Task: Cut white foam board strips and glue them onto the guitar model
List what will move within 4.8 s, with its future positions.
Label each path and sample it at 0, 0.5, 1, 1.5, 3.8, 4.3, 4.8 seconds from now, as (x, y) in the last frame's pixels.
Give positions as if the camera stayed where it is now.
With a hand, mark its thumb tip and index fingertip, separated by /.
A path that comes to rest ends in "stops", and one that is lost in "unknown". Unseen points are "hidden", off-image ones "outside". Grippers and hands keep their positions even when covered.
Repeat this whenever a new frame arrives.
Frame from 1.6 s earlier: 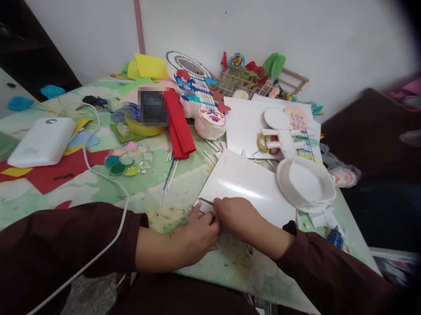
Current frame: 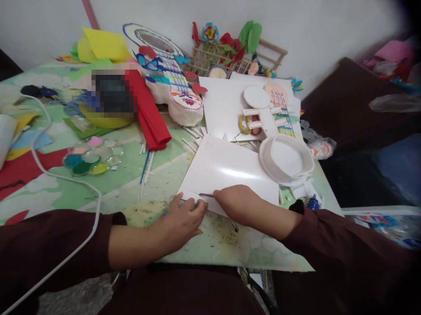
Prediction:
green utility knife: (209, 195) (233, 205) (270, 220) (277, 207) (249, 196) stops
left hand: (199, 231)/(204, 207) (198, 228)/(204, 208) (196, 223)/(204, 209) (199, 214)/(205, 206) unknown
right hand: (224, 205)/(220, 203) (250, 213)/(245, 214) (287, 228)/(281, 230) (279, 214)/(283, 217) (168, 256)/(184, 228) (185, 310)/(204, 256) (275, 203)/(265, 189)

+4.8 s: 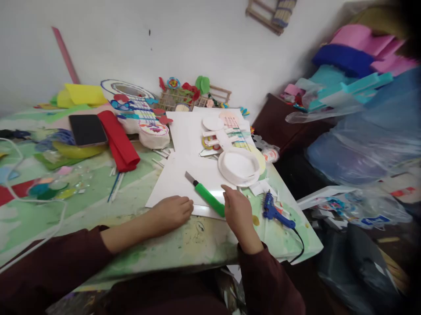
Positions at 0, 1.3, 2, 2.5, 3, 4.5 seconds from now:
green utility knife: (207, 196) (242, 188) (256, 153) (220, 136) (179, 175) (167, 183)
white foam board sheet: (187, 184) (194, 184) (202, 141) (183, 118) (175, 119) (155, 127)
left hand: (190, 213)/(191, 213) (195, 211)/(199, 210) (175, 178)/(187, 167) (134, 104)/(135, 88) (150, 122)/(148, 111) (134, 142)/(131, 138)
right hand: (226, 196)/(220, 187) (234, 193)/(235, 199) (244, 156)/(241, 155) (208, 147)/(208, 137) (177, 189)/(178, 164) (167, 190)/(165, 173)

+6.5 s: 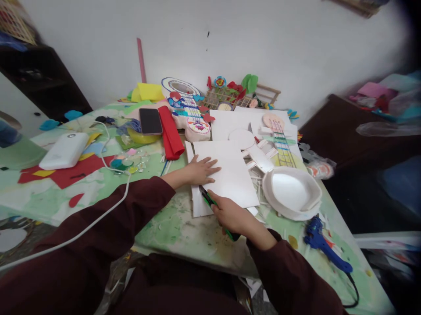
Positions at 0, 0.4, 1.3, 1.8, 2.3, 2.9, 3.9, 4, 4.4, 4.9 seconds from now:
green utility knife: (214, 207) (218, 215) (228, 254) (242, 227) (243, 214) (252, 175) (244, 177) (243, 177) (252, 177) (251, 178)
long white foam strip: (195, 194) (195, 194) (195, 194) (195, 185) (196, 176) (210, 203) (226, 204) (225, 203) (216, 200) (223, 197)
left hand: (214, 181)/(221, 169) (214, 181)/(221, 170) (214, 181)/(221, 170) (188, 198)/(197, 197) (195, 192)/(198, 193) (230, 160)/(222, 164) (229, 184)/(224, 184) (229, 183)/(224, 183) (227, 178)/(225, 190) (228, 186)/(226, 184)
right hand: (213, 205)/(208, 190) (218, 215)/(210, 199) (236, 266)/(221, 238) (243, 223)/(243, 204) (244, 210)/(237, 203) (244, 172)/(249, 175) (234, 176)/(240, 176) (233, 176)/(240, 177) (243, 172)/(250, 176) (244, 174)/(250, 176)

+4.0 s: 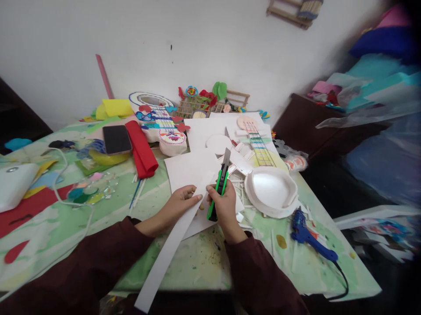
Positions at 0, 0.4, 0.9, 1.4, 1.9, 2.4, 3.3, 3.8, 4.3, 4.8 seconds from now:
green utility knife: (220, 185) (229, 184) (228, 185) (225, 184) (209, 188) (204, 191) (202, 193) (200, 195) (200, 195) (212, 190)
long white foam strip: (180, 230) (174, 226) (182, 221) (189, 226) (189, 215) (186, 206) (183, 207) (179, 194) (180, 190) (196, 181)
left hand: (205, 195)/(202, 195) (201, 190)/(202, 203) (204, 198)/(203, 195) (203, 194)/(203, 196) (190, 180)/(187, 184) (190, 181)/(187, 176) (183, 173)/(181, 169) (181, 171)/(180, 168) (188, 177)/(186, 169) (195, 186)/(196, 182)
right hand: (209, 186)/(217, 185) (220, 180)/(228, 183) (220, 181)/(227, 183) (215, 184)/(223, 183) (199, 190)/(206, 189) (193, 200)/(200, 193) (191, 201)/(198, 195) (189, 203)/(196, 196) (191, 204)/(196, 197) (202, 192)/(208, 188)

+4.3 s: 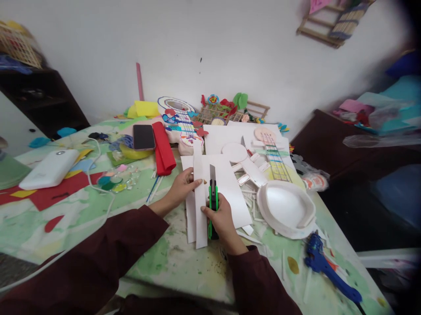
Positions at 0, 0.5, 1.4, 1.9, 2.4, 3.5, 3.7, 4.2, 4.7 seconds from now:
green utility knife: (212, 200) (225, 197) (236, 196) (236, 195) (240, 194) (246, 188) (228, 192) (217, 210) (218, 207)
long white foam strip: (200, 192) (215, 185) (231, 182) (227, 185) (194, 139) (182, 171) (186, 172) (190, 187) (190, 204)
left hand: (205, 180)/(202, 173) (210, 191)/(210, 187) (215, 209)/(213, 208) (214, 210)/(214, 210) (200, 176)/(196, 175) (191, 203)/(191, 196) (196, 205)/(194, 201) (190, 189)/(189, 188) (189, 188)/(184, 189)
right hand: (203, 207)/(209, 201) (215, 197)/(221, 195) (227, 192)/(234, 195) (226, 192)/(233, 194) (230, 190)/(237, 192) (242, 194)/(245, 190) (219, 197)/(223, 195) (204, 217)/(211, 211) (216, 218)/(218, 216)

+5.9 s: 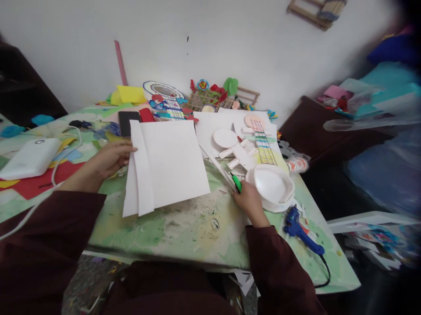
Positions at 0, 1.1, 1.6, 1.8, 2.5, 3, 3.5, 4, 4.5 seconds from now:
green utility knife: (236, 182) (252, 179) (236, 193) (226, 192) (233, 205) stops
white foam board sheet: (169, 164) (186, 114) (180, 115) stops
long white foam strip: (142, 168) (165, 118) (167, 114) (167, 115) hidden hidden hidden hidden hidden
white foam strip: (217, 164) (240, 158) (220, 173) (211, 176) (192, 143) (197, 144) (208, 157) (204, 163) (199, 170)
white foam guitar model: (253, 166) (253, 166) (253, 166) (253, 166) (254, 167) (231, 173) (232, 181) (229, 182) (227, 180)
thin white foam offcut: hidden (240, 204) (227, 221) (220, 223) (216, 217) stops
left hand: (139, 151)/(136, 147) (163, 111)/(162, 110) (185, 121)/(177, 116) (213, 149)/(212, 152) (186, 130)/(183, 129) (197, 136)/(193, 134) (207, 151)/(203, 151) (201, 167)/(198, 170) (223, 183)/(225, 174)
right hand: (236, 192)/(239, 189) (239, 182)/(240, 176) (223, 196)/(224, 192) (215, 198)/(215, 193) (248, 184)/(256, 177) (255, 189)/(247, 184) (246, 192)/(244, 187) (243, 186)/(240, 178) (243, 186)/(238, 182)

